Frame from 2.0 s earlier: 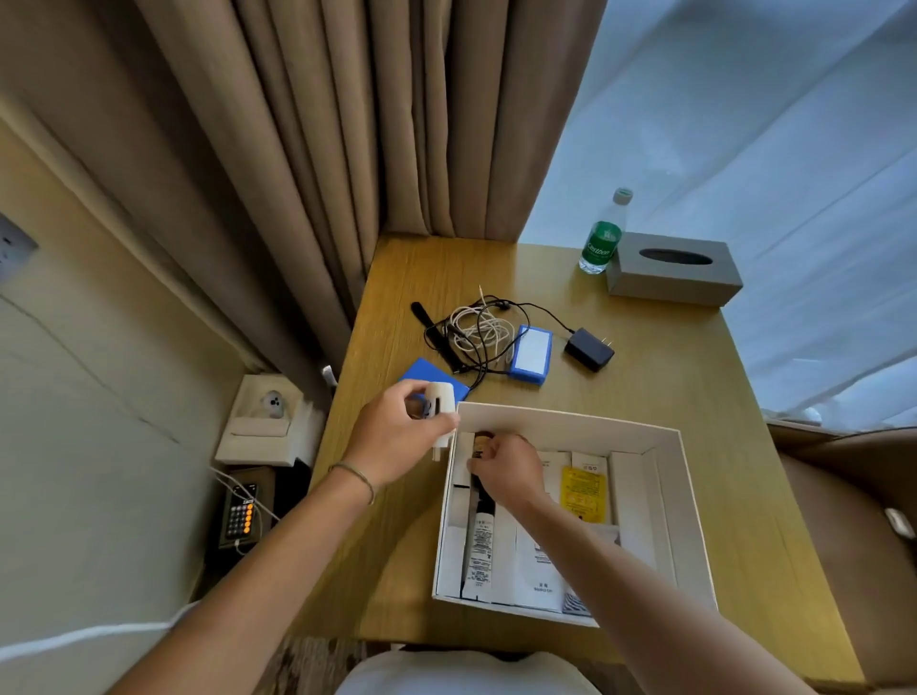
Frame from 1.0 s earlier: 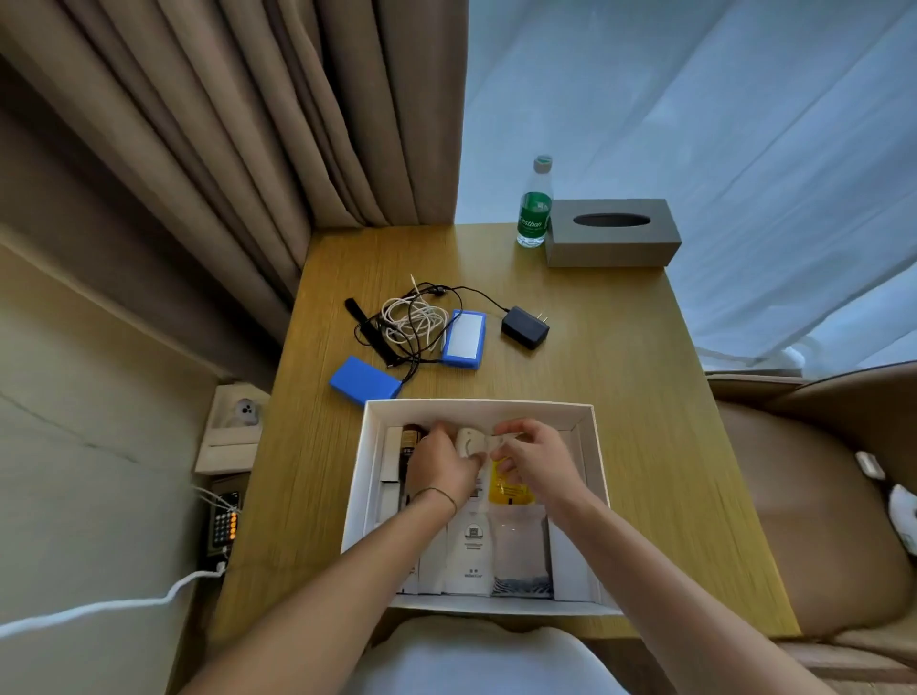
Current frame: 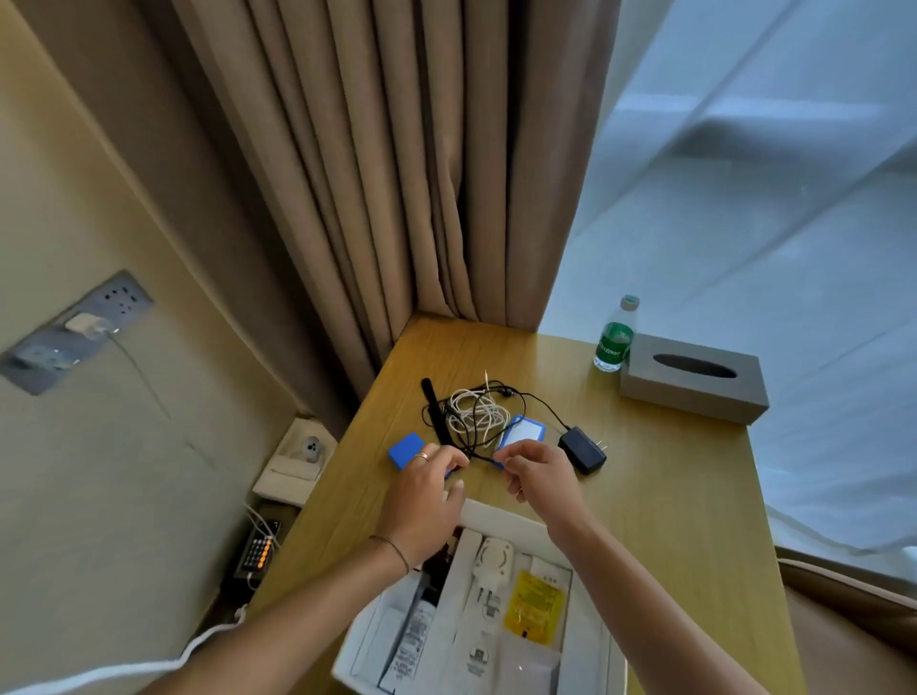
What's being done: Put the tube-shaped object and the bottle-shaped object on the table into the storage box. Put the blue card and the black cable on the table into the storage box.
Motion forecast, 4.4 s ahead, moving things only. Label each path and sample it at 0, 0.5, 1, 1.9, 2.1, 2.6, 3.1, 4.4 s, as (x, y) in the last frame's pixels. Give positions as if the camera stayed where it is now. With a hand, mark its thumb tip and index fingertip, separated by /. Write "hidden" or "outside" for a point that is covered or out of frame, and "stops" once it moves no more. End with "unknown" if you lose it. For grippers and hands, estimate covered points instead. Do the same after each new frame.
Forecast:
blue card with black cable: (408, 451) (423, 469) (428, 472) (461, 452) (481, 506) (480, 665) outside outside
left hand: (455, 478)/(467, 465) (407, 461)/(435, 442) (413, 480)/(441, 452) (440, 410)/(455, 410) (447, 406)/(455, 421) (486, 516)/(489, 530) (485, 573)/(487, 581) (500, 616)/(501, 616)
right hand: (513, 468)/(494, 462) (494, 440)/(475, 431) (495, 456)/(478, 451) (477, 448)/(464, 440) (504, 497)/(493, 478) (505, 660)/(502, 639) outside/(505, 677) (549, 654)/(526, 662)

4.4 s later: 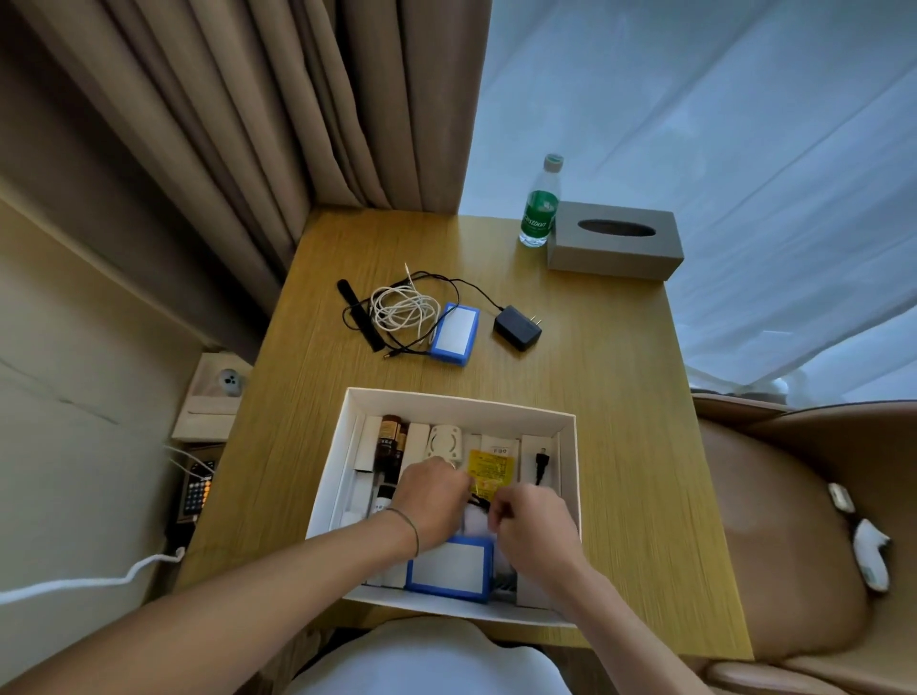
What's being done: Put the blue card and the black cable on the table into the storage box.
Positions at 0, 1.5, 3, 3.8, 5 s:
blue card with black cable: (454, 332) (460, 330) (538, 269) (497, 469) (484, 480)
left hand: (458, 493)/(459, 492) (480, 350)/(453, 299) (453, 343)/(447, 353) (429, 467)/(425, 475) (419, 474)/(419, 477)
right hand: (508, 513)/(488, 525) (513, 352)/(498, 344) (533, 286)/(526, 268) (495, 474)/(506, 464) (470, 435)/(472, 429)

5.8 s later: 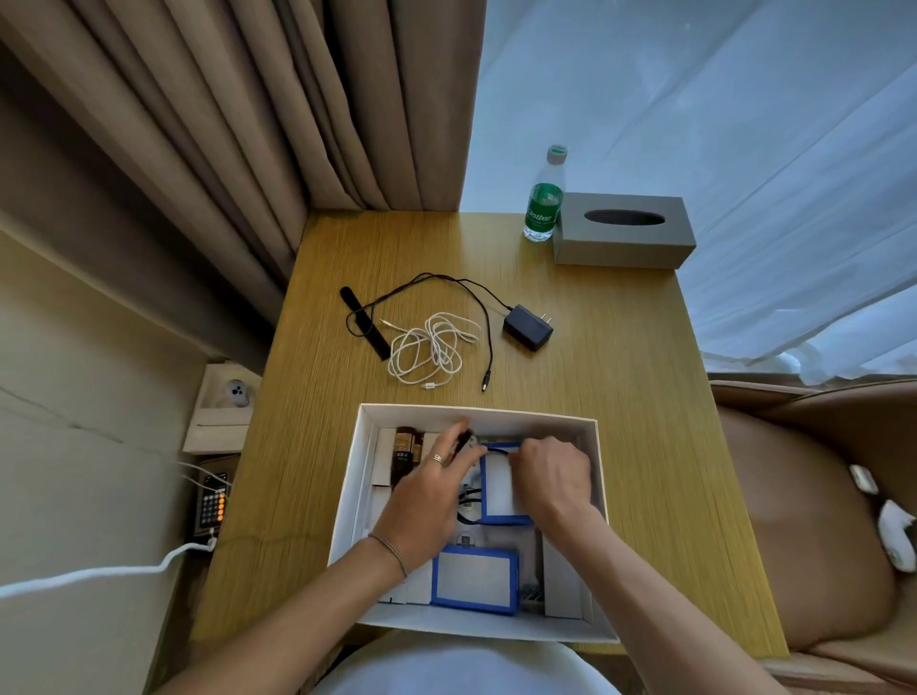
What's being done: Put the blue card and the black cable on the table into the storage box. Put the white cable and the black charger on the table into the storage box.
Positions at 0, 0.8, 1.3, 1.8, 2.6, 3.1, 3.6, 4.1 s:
white cable: (428, 350) (428, 350) (438, 342) (437, 357) (444, 305) (338, 238) (336, 268) (403, 320)
left hand: (450, 494)/(482, 446) (464, 426)/(484, 407) (418, 352)/(451, 317) (442, 355)/(475, 319) (441, 303)/(432, 301) (361, 204)/(363, 242) (375, 270)/(382, 266) (409, 316)/(406, 342)
right hand: (533, 458)/(531, 475) (503, 398)/(506, 420) (486, 341)/(478, 337) (492, 366)/(481, 360) (447, 329)/(479, 283) (376, 358)/(370, 356) (428, 307)/(425, 316) (407, 332)/(410, 302)

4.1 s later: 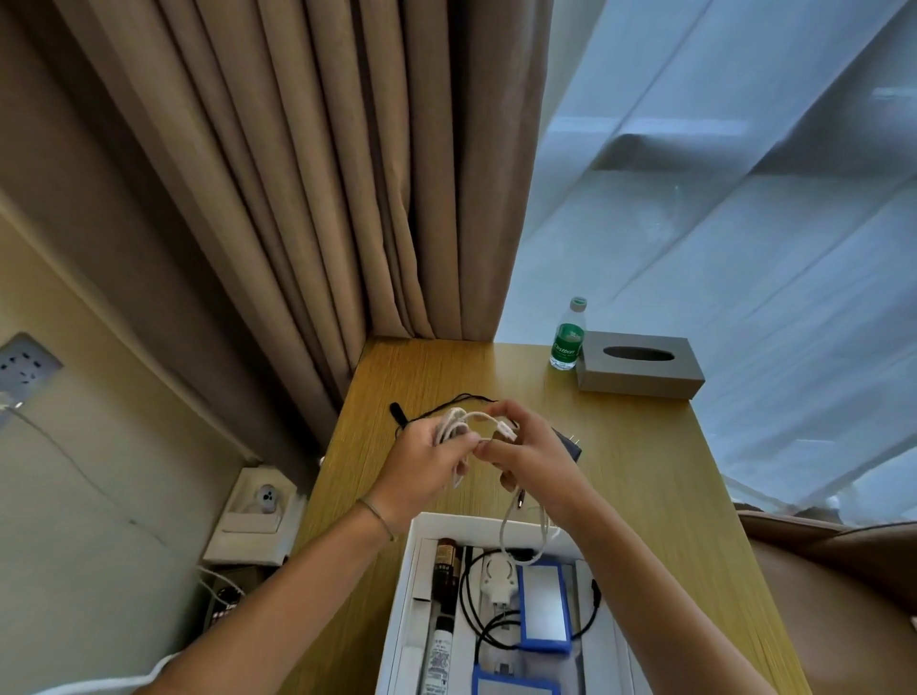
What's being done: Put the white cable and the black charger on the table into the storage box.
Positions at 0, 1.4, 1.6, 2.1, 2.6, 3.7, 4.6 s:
white cable: (468, 437) (451, 475) (435, 459) (443, 464) (464, 501) (514, 598) (531, 655)
left hand: (472, 434)/(469, 455) (469, 443)/(490, 492) (451, 423)/(472, 437) (456, 452)/(473, 463) (480, 467)/(473, 498) (526, 629)/(519, 582) (528, 643)/(539, 604)
right hand: (472, 447)/(473, 423) (488, 418)/(494, 428) (481, 432)/(483, 454) (471, 465)/(473, 485) (490, 463)/(474, 481) (537, 574)/(534, 570) (576, 587)/(557, 569)

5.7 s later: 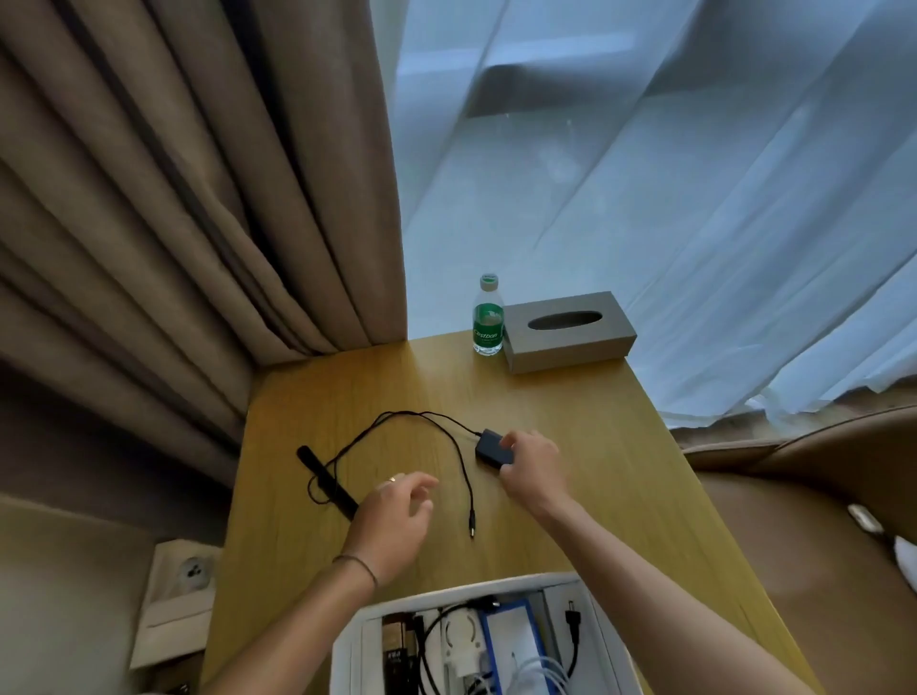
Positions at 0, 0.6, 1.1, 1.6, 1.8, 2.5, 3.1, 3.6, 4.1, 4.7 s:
black charger with cord: (496, 450) (484, 452) (465, 574) outside (310, 597) (260, 687) (271, 631) (279, 661) outside outside
left hand: (431, 498)/(443, 481) (427, 478)/(441, 470) (449, 481)/(467, 520) (287, 555)/(303, 603) (216, 499)/(238, 549) (277, 530)/(281, 583) (199, 509)/(189, 564) (230, 511)/(234, 571) (333, 649)/(302, 502) outside
right hand: (511, 466)/(502, 443) (475, 475)/(492, 445) (467, 577)/(469, 532) (388, 578)/(387, 616) (363, 628)/(334, 665) (405, 557)/(393, 575) (399, 537)/(359, 533) (322, 619)/(301, 628) (347, 635)/(336, 651) (396, 637)/(394, 665)

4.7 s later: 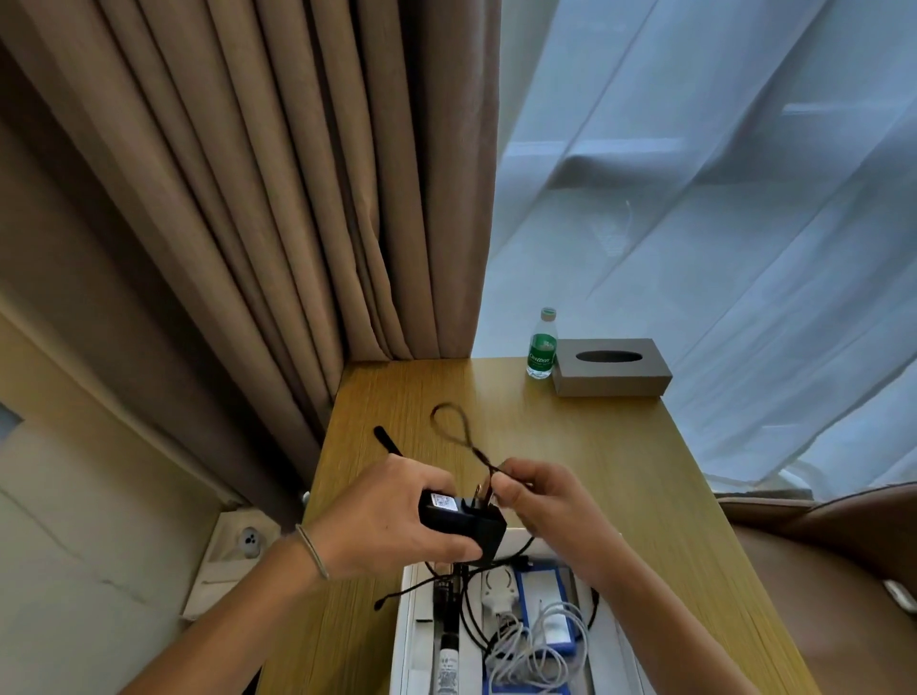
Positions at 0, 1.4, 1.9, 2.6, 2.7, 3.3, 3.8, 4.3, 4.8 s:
black charger with cord: (463, 522) (464, 509) (450, 475) (460, 516) (465, 520) (435, 484) (480, 539) (495, 530) (493, 578)
left hand: (483, 553)/(449, 529) (477, 523)/(464, 502) (449, 482)/(461, 462) (453, 533)/(465, 495) (458, 540)/(473, 496) (435, 500)/(438, 475) (474, 558)/(491, 526) (493, 546)/(491, 524) (416, 563)/(426, 538)
right hand: (488, 477)/(482, 500) (488, 426)/(488, 453) (480, 477)/(464, 503) (494, 452)/(497, 480) (494, 450)/(498, 475) (476, 532)/(478, 562) (503, 515)/(496, 533) (506, 549)/(492, 542) (499, 555)/(502, 590)

